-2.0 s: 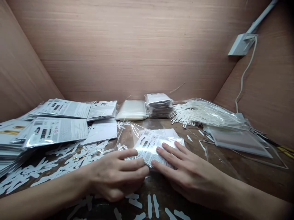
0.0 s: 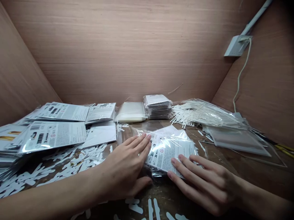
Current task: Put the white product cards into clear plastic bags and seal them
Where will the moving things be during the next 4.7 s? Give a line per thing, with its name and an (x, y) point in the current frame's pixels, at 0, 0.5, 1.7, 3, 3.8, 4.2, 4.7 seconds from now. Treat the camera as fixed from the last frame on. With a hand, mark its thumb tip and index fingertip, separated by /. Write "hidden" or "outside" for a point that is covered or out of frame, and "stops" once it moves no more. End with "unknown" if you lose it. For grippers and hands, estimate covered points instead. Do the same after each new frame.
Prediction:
stack of white product cards: (169, 151) (166, 138) (149, 78) (160, 97) (148, 79) (147, 82) (155, 87)
clear plastic bag: (136, 134) hidden (154, 118) (161, 132) (153, 124) (150, 120) (152, 125)
left hand: (151, 178)/(154, 144) (162, 143)/(152, 141) (143, 94)/(144, 93) (146, 88)/(140, 79) (151, 98)/(151, 90) (155, 108)/(151, 99) (156, 104)/(154, 94)
right hand: (189, 188)/(171, 176) (190, 141)/(175, 139) (162, 132)/(161, 104) (170, 128)/(176, 110) (170, 104)/(171, 88) (163, 114)/(161, 92) (166, 91)/(162, 83)

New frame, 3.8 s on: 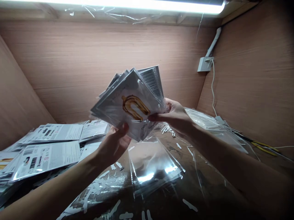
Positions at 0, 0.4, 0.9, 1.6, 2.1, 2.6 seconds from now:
stack of white product cards: (131, 103) (132, 104) (138, 108) (152, 92) (152, 101) (150, 109)
clear plastic bag: (140, 137) (137, 134) (138, 139) (139, 128) (137, 136) (139, 140)
left hand: (132, 120)/(136, 109) (140, 124)/(137, 116) (140, 121)/(139, 112) (133, 117)/(134, 105) (133, 128)/(133, 111) (133, 135)/(127, 134)
right hand: (150, 120)/(152, 106) (146, 129)/(145, 110) (145, 111)/(143, 104) (157, 98)/(159, 92) (157, 120)/(154, 105) (152, 133)/(148, 120)

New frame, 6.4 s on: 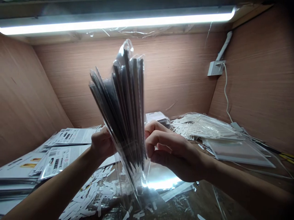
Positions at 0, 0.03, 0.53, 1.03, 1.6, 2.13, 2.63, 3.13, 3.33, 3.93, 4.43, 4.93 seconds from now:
stack of white product cards: (123, 116) (126, 117) (133, 106) (156, 111) (152, 110) (150, 113) (151, 121) (154, 123) (154, 124) (151, 134) (154, 137) (154, 137)
clear plastic bag: (132, 174) (133, 174) (134, 146) (142, 139) (147, 134) (142, 137) (148, 135) (151, 134) (151, 136) hidden hidden hidden
right hand: (148, 159)/(155, 164) (148, 160)/(155, 164) (159, 129)/(147, 124) (159, 121)/(161, 108) (154, 126)/(154, 114) (159, 128)/(158, 88) (159, 132)/(156, 114) (165, 135)/(161, 124) (167, 143)/(153, 114) (159, 142)/(154, 137) (157, 135)/(155, 136) (159, 131)/(145, 111)

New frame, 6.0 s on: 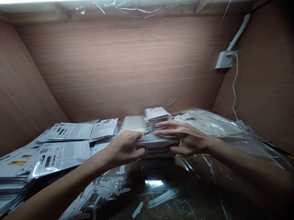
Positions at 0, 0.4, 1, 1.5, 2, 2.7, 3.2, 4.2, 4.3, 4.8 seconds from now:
stack of white product cards: (158, 144) (155, 145) (152, 129) (162, 150) (169, 142) (156, 146) (154, 140) (152, 137) stops
clear plastic bag: hidden hidden hidden (128, 121) (136, 114) (127, 123) (118, 115) (125, 122) (126, 122) (130, 121)
left hand: (140, 148)/(138, 149) (141, 149)/(141, 147) (144, 143)/(140, 134) (144, 146)/(156, 135) (129, 123)/(153, 134) (141, 135)/(144, 137) (147, 136)/(153, 136) (149, 139)/(151, 136) (146, 135)/(148, 132) (150, 139)/(150, 137)
right hand: (171, 147)/(154, 134) (165, 150)/(149, 134) (157, 135)/(158, 117) (171, 170)/(173, 170) (186, 162)/(181, 166) (174, 165)/(172, 164) (166, 149)/(156, 146) (170, 145)/(164, 145) (170, 144)/(165, 145) (168, 149)/(162, 148)

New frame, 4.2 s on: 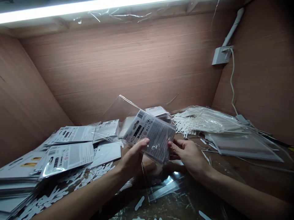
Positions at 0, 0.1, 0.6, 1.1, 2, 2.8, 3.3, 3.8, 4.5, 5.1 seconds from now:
stack of white product cards: (150, 136) (149, 135) (148, 136) (147, 135) (147, 134) (146, 133) (146, 132) (147, 131) (145, 132) (144, 130)
clear plastic bag: (124, 122) (125, 123) (129, 121) (128, 121) (138, 127) (144, 132) (144, 131) (145, 131) (144, 134) (146, 134)
left hand: (147, 137)/(149, 134) (144, 134)/(146, 131) (148, 137)/(148, 136) (147, 135)/(147, 131) (149, 139)/(152, 137) (153, 142)/(155, 137) (152, 139)/(153, 135) (157, 147)/(154, 140) (157, 145)/(160, 144) (157, 143)/(159, 142)
right hand: (167, 142)/(162, 143) (167, 141)/(163, 142) (165, 146)/(160, 146) (165, 145)/(160, 143) (162, 147)/(159, 144) (164, 147)/(160, 141) (163, 150)/(160, 144) (163, 151)/(161, 145) (164, 149)/(164, 144) (162, 147)/(159, 141)

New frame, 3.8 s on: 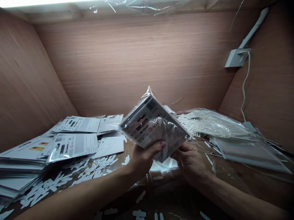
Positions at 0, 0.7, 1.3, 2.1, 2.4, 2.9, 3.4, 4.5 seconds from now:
stack of white product cards: (154, 127) (152, 128) (151, 127) (150, 128) (152, 130) (153, 135) (151, 149) (150, 151)
clear plastic bag: (153, 127) (152, 129) (153, 130) (153, 134) (156, 137) (159, 145) (158, 158) (157, 160)
left hand: (165, 144)/(161, 136) (164, 141)/(167, 141) (165, 140)/(165, 139) (163, 140)/(164, 138) (161, 140)/(164, 139) (153, 136)/(144, 125) (161, 191)/(170, 197) (158, 187)/(159, 191)
right hand: (170, 148)/(168, 142) (171, 146)/(170, 142) (169, 144)/(165, 138) (167, 147)/(165, 152) (161, 155)/(167, 155) (163, 164)/(162, 164) (166, 192)/(164, 198) (164, 187)/(160, 192)

